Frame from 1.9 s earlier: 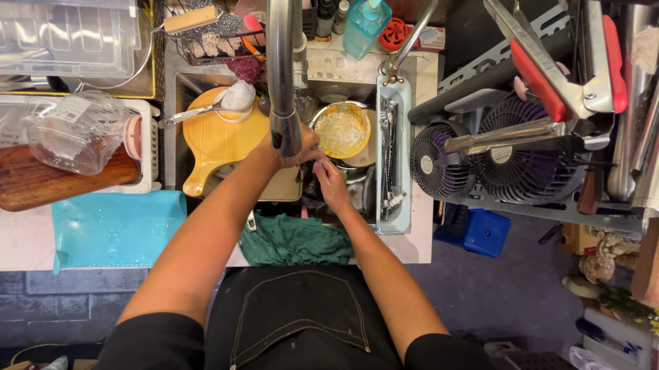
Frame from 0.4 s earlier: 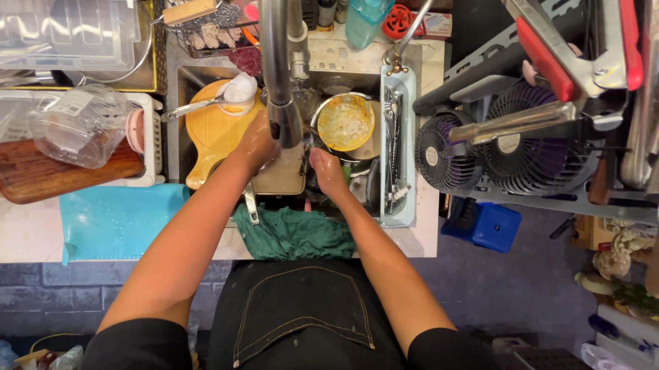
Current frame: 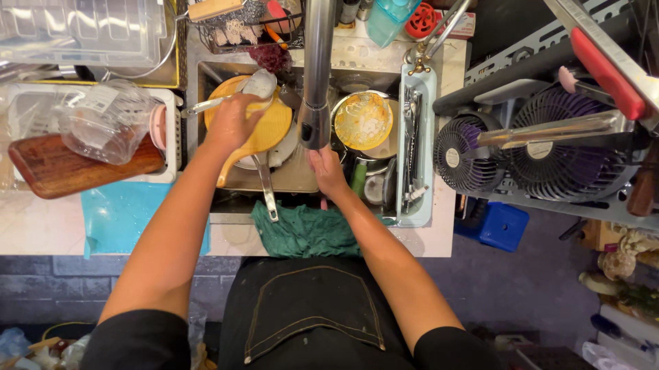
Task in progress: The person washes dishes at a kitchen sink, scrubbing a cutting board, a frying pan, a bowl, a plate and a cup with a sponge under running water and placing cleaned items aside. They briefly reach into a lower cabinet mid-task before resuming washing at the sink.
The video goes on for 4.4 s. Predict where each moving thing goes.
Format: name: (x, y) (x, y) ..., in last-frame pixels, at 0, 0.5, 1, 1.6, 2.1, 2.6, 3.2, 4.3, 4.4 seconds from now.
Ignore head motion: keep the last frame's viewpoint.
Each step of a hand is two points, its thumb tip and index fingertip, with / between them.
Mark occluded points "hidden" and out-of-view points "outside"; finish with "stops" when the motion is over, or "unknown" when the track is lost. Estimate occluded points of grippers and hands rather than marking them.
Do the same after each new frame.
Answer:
large metal serving spoon: (237, 96) (252, 96) (304, 149) (298, 107) (331, 141) (328, 141) (328, 129) (283, 119) (296, 120)
small metal utensil: (366, 143) (415, 132) hidden hidden hidden hidden hidden hidden hidden
left hand: (262, 114)/(257, 99) (236, 126)/(243, 105) (303, 151)/(299, 158) (302, 159)/(307, 153) (332, 135)/(327, 129) (323, 133)/(321, 129) (324, 111)/(328, 106) (272, 98)/(277, 90) (291, 105)/(294, 88)
right hand: (311, 147)/(308, 146) (406, 165)/(418, 146) (325, 145)/(335, 120) (287, 126)/(287, 124) (338, 147)/(338, 143) (336, 150)/(342, 161) (327, 144)/(328, 166) (308, 146)/(305, 143) (328, 153)/(325, 154)

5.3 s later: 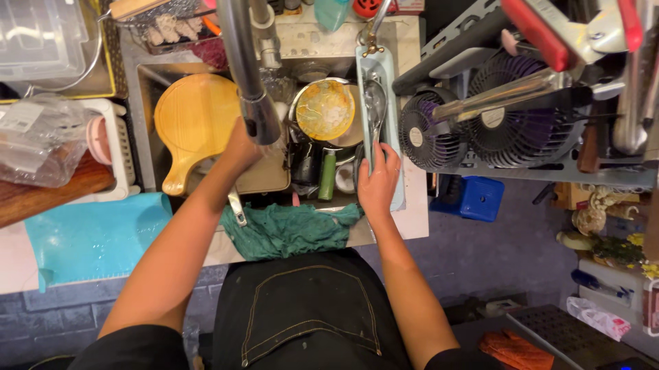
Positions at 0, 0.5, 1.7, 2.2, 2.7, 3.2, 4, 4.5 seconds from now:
small white dish: (255, 121) (282, 136) (278, 152) (265, 144) (263, 133) (286, 132) (270, 142) (259, 130)
left hand: (268, 129)/(269, 122) (263, 118)/(273, 118) (271, 146)/(277, 144) (260, 136)/(273, 125) (257, 119)/(270, 115) (292, 113)/(285, 104) (263, 115)/(275, 97) (246, 117)/(255, 99)
right hand: (366, 162)/(376, 144) (308, 144)/(298, 134) (286, 130)/(286, 133) (265, 125)/(273, 100) (271, 133)/(269, 132) (304, 115)/(308, 103) (274, 157)/(274, 124) (269, 168)/(272, 134)

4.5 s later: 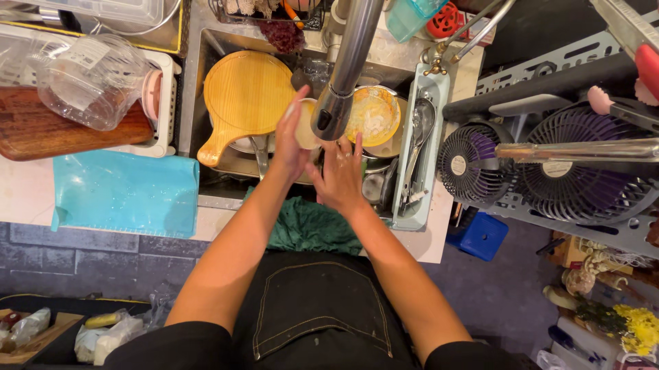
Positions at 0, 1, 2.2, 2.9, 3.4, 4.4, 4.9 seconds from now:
small white dish: (310, 123) (313, 121) (348, 121) (310, 143) (234, 106) (109, 68) (99, 67)
dark rectangular wooden tray: (68, 123) (68, 123) (68, 123) (68, 123) (78, 119) (36, 67) outside
left hand: (298, 106)/(309, 90) (292, 109)/(326, 101) (345, 122)/(341, 102) (275, 151)/(268, 129) (57, 124)/outside (12, 104)/outside outside
right hand: (307, 162)/(319, 129) (309, 164)/(307, 140) (356, 159)/(345, 151) (319, 157)/(319, 145) (248, 125)/(233, 103) (107, 106)/(77, 64) (127, 106)/(136, 78)

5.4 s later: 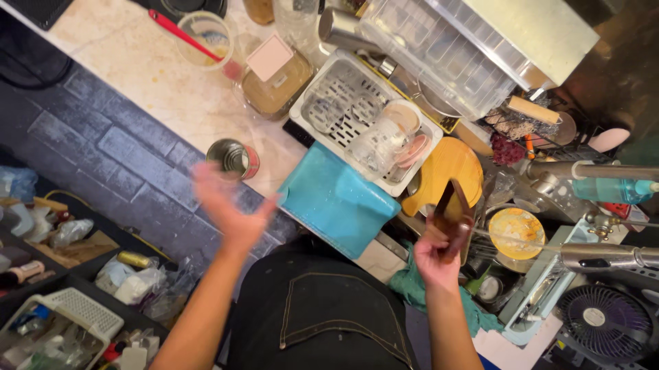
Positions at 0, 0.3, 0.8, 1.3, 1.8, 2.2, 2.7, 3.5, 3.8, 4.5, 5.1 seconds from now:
dark rectangular wooden tray: (452, 221) (454, 228) (443, 238) (474, 248) (450, 239) (309, 277) (241, 293) hidden hidden hidden hidden
red tin can: (233, 160) (233, 156) (323, 90) (361, 99) (359, 108) stops
dark wooden spoon: hidden hidden hidden hidden hidden hidden hidden hidden hidden (488, 193) (485, 237)
left hand: (282, 194)/(206, 161) (258, 168)/(208, 143) (343, 114)/(349, 98) (342, 135)/(376, 127) (407, 283)/(403, 254) (286, 342)/(277, 335) (259, 318)/(249, 318) (273, 319)/(266, 316) (316, 323)/(316, 311) (373, 298)/(376, 282) (475, 250)/(480, 234)
right hand: (463, 221)/(433, 210) (459, 232)/(442, 221) (452, 239)/(434, 235) (479, 254)/(462, 240) (468, 250)/(445, 226) (335, 266)/(320, 269) (245, 283)/(243, 277) (285, 299)/(283, 293) (409, 273)/(401, 265) (471, 186)/(486, 179) (464, 227)/(457, 237)

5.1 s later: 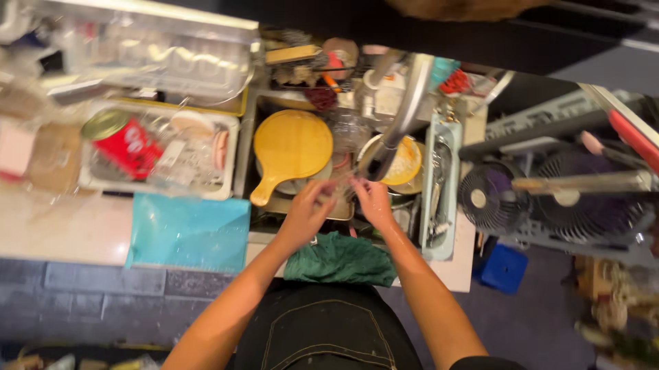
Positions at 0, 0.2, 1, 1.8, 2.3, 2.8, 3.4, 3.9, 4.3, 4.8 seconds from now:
dark wooden spoon: (348, 183) (357, 180) (359, 181) (341, 161) (359, 172) (375, 182) (383, 185) (378, 191) (449, 210) (443, 216)
left hand: (334, 202)/(333, 185) (351, 184)/(355, 158) (365, 174)/(365, 175) (331, 167)/(343, 161) (345, 165)/(356, 160) (380, 159)/(383, 155) (370, 183)/(361, 174) (372, 151)/(360, 164) (269, 191)/(254, 170) (287, 176)/(282, 178)
right hand: (352, 180)/(355, 191) (350, 190)/(352, 196) (344, 180)/(337, 186) (327, 158)/(320, 157) (339, 155)/(349, 160) (367, 180)/(361, 174) (383, 188)/(387, 194) (378, 201)/(383, 210) (440, 231)/(444, 222) (425, 229)/(431, 218)

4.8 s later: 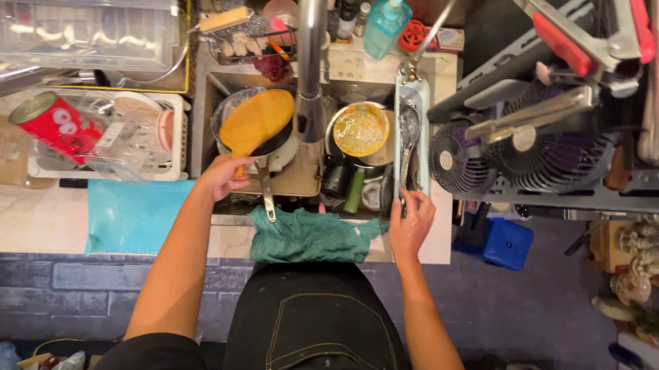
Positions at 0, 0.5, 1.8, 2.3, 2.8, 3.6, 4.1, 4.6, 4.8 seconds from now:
round yellow wooden paddle board: (254, 124) (296, 152) (314, 136) (321, 152) (320, 156) (307, 164) (318, 167) (307, 148) (308, 152)
left hand: (254, 157)/(250, 161) (290, 210)/(289, 198) (291, 197)/(294, 184) (294, 204)/(298, 190) (293, 207)/(300, 192) (286, 209)/(285, 190) (275, 220)/(279, 198) (302, 205)/(303, 175) (306, 210)/(308, 178)
right hand: (396, 200)/(402, 188) (317, 162)/(332, 131) (317, 150)/(352, 138) (301, 137)/(320, 110) (333, 174)/(348, 148) (357, 160)/(351, 138) (380, 168)/(373, 159) (313, 136)/(331, 120) (299, 129)/(317, 107)

